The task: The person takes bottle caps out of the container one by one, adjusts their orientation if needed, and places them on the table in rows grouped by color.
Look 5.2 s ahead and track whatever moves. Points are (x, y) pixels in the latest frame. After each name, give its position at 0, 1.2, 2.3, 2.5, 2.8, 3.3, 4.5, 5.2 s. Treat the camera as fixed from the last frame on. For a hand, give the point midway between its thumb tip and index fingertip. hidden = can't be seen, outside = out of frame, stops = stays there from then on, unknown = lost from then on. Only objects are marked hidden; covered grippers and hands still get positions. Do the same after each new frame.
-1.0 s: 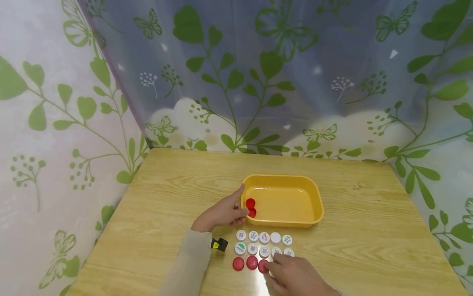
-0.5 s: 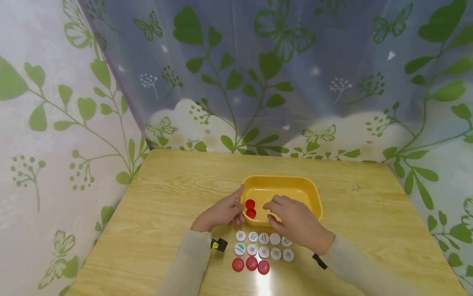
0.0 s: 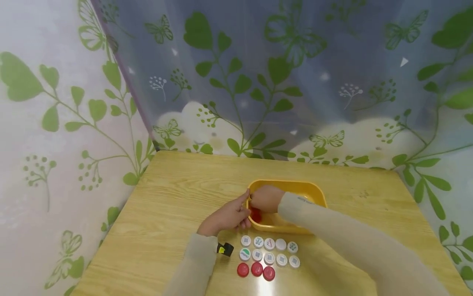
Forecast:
red bottle cap: hidden (255, 203) (266, 202) (271, 202) (271, 202) (265, 204) (284, 276) (282, 271)
right hand: (257, 204) (257, 201) (263, 201) (270, 200) (268, 201) (263, 202) (280, 272) (281, 270)

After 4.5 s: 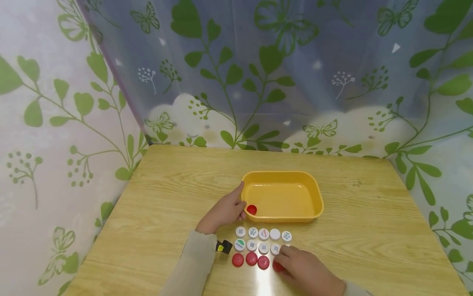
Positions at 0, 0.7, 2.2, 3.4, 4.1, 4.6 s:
red bottle cap: (251, 210) (251, 210) hidden (272, 196) (291, 263) (294, 266)
right hand: (273, 262) (275, 260) (271, 186) (273, 194) (286, 260) (291, 262)

